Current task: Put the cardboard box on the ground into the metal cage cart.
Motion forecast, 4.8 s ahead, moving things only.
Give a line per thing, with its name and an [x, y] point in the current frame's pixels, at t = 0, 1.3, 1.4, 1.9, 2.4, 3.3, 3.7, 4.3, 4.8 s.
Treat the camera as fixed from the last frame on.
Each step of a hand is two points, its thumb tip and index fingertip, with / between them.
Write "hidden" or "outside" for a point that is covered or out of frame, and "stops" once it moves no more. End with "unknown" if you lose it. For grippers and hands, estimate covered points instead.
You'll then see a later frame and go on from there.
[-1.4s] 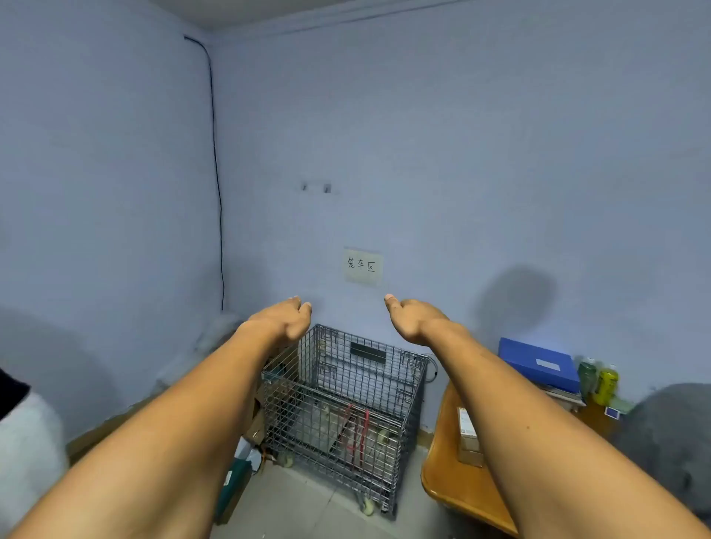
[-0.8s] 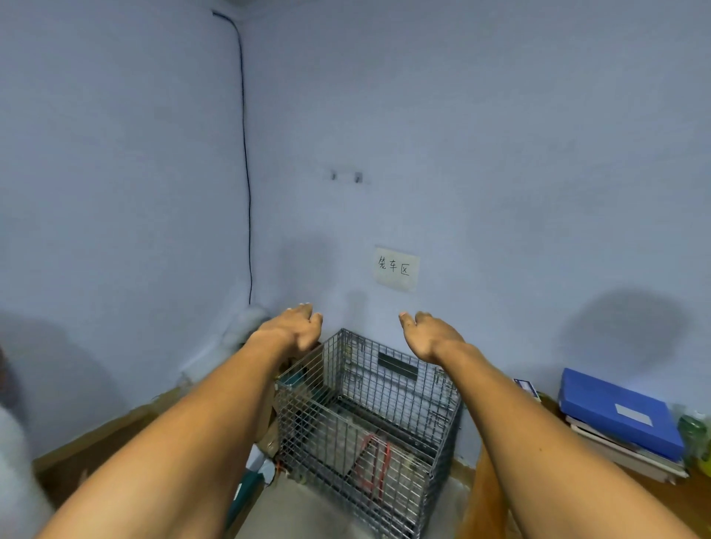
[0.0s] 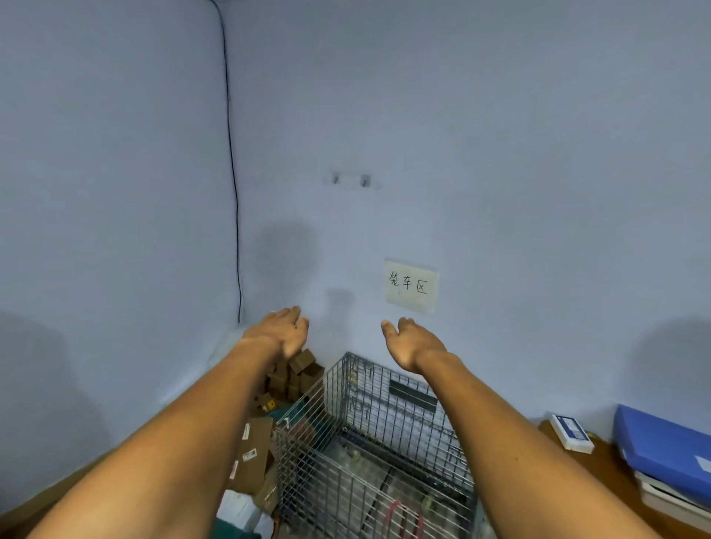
left hand: [304, 316]/[297, 304] [292, 270]/[284, 268] [286, 269]/[279, 267] [266, 262]/[260, 260] [261, 257]/[255, 256] [233, 347]/[232, 355] [220, 402]/[220, 416] [220, 460]/[231, 462] [235, 467]/[240, 478]
right hand: [387, 320]/[403, 317] [343, 275]/[353, 275] [336, 272]/[347, 272] [309, 265]/[319, 269] [302, 262]/[310, 268] [262, 345]/[268, 348] [244, 396]/[250, 405] [256, 420]/[264, 418] [256, 423]/[268, 419]

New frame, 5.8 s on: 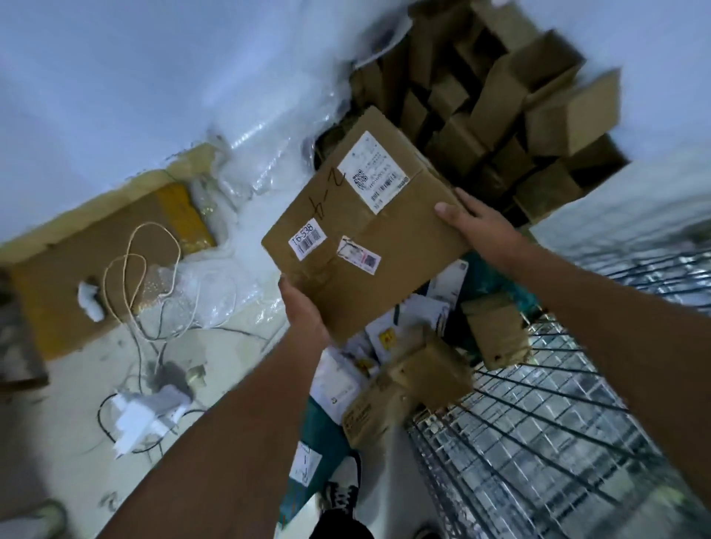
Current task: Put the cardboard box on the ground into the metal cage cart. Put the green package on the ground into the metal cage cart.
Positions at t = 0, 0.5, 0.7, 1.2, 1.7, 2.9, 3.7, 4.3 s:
large flat cardboard box with white labels: [364, 226] [617, 61] outside hidden outside [646, 399] [644, 374] [644, 374]
green plastic mailer package: [489, 278] [489, 278] [489, 278] [489, 278] [489, 278] [489, 278] [489, 278] [465, 272]
left hand: [287, 271]/[315, 267] outside/[442, 33] unknown
right hand: [438, 199]/[452, 185] outside unknown

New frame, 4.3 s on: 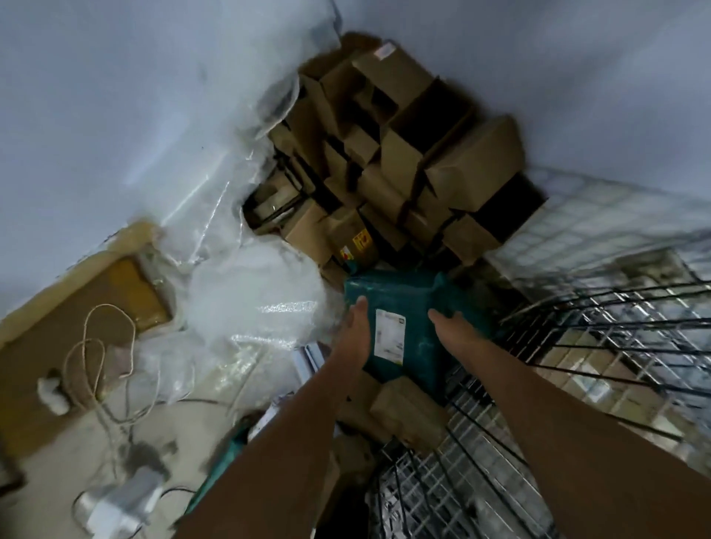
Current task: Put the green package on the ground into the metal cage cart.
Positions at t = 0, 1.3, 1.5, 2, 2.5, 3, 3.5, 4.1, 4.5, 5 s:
green plastic mailer package: [400, 331] [384, 255] [470, 179] outside outside [653, 464] [628, 412] [622, 410] stops
left hand: [364, 296]/[373, 309] [330, 257]/[329, 265] [401, 165]/[383, 190] outside outside [629, 491]/[605, 483] [593, 423]/[578, 436] outside outside [365, 329]/[361, 331]
right hand: [428, 308]/[454, 315] [442, 225]/[450, 201] [621, 100]/[607, 88] unknown

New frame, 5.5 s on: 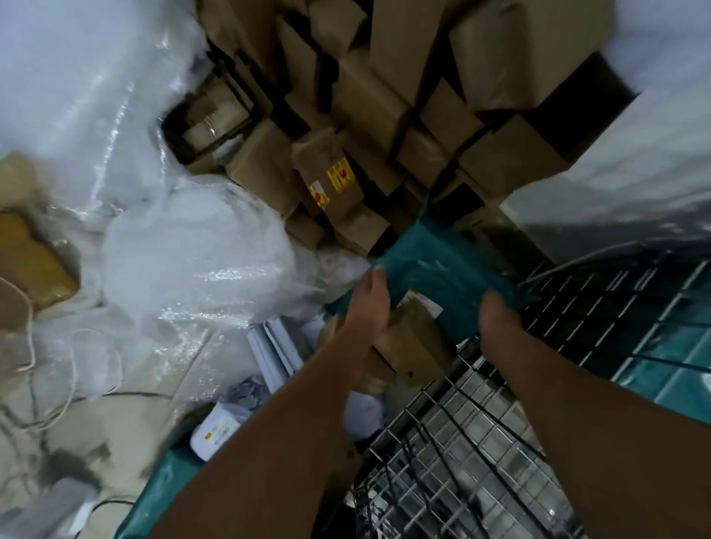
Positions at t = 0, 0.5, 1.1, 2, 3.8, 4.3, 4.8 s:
green plastic mailer package: [439, 278] [452, 284] [551, 216] hidden [512, 532] [517, 520] [517, 520]
left hand: [378, 269]/[378, 273] [413, 278]/[392, 264] outside/[305, 71] unknown
right hand: [484, 294]/[489, 310] [505, 299]/[506, 314] unknown

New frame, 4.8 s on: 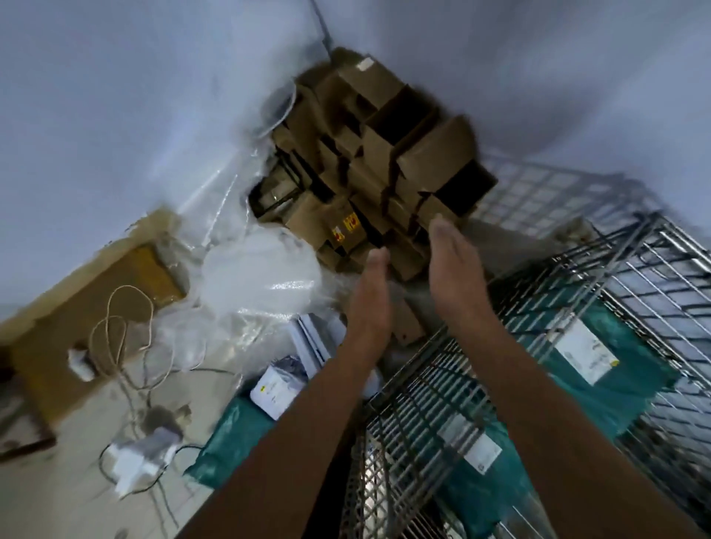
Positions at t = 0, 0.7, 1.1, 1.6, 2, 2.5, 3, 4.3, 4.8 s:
green plastic mailer package: [233, 445] [233, 445] [233, 445] [248, 457] [254, 456] [251, 459] [216, 467] outside outside
left hand: [379, 249]/[410, 248] [273, 310]/[296, 316] [245, 370]/[261, 375] [198, 464]/[214, 466] [215, 475]/[237, 473] [206, 477]/[234, 474] [181, 497]/[208, 501] outside/[645, 364] outside/[589, 518]
right hand: [438, 164]/[437, 166] [330, 310]/[334, 317] [288, 365]/[298, 359] [241, 440]/[244, 424] [254, 437]/[264, 404] [254, 437]/[252, 413] [181, 447]/[187, 414] outside outside

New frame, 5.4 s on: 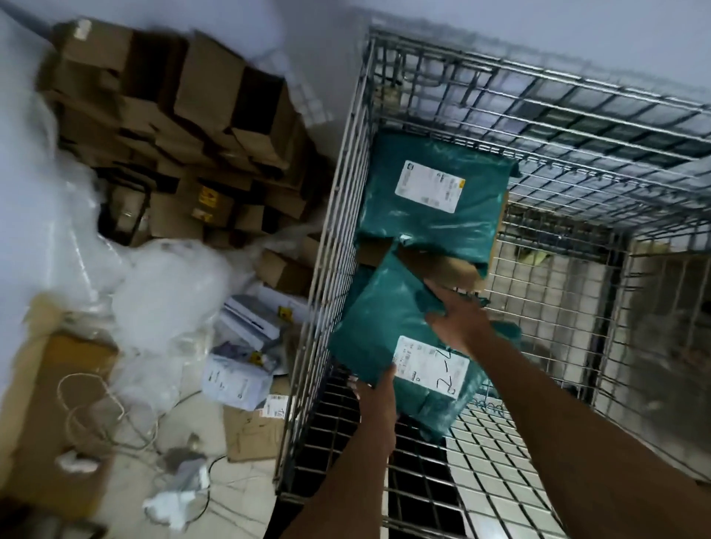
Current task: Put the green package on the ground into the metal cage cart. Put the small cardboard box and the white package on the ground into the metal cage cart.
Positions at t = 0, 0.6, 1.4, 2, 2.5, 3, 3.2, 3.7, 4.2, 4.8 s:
green plastic mailer package: [413, 347] [401, 323] [419, 331] stops
small oblong cardboard box with handwriting: [288, 366] [288, 366] [288, 366] [288, 366] [288, 366] [288, 366] [288, 366] [286, 375] [214, 351] [164, 119]
left hand: [399, 364]/[377, 371] [375, 334]/[383, 340] [294, 48]/[326, 71] [123, 371]/[160, 361] [207, 355]/[227, 353] [226, 341]/[246, 335] [237, 352]/[241, 350] [287, 383]/[299, 379] [211, 379]/[227, 372] [84, 144]/[121, 131]
right hand: [424, 311]/[426, 276] [397, 313]/[392, 272] [331, 65]/[328, 97] [181, 287]/[200, 282] [244, 332]/[263, 313] [254, 340]/[254, 328] [267, 324]/[274, 322] [282, 366]/[292, 351] [218, 321]/[221, 309] [213, 47]/[218, 31]

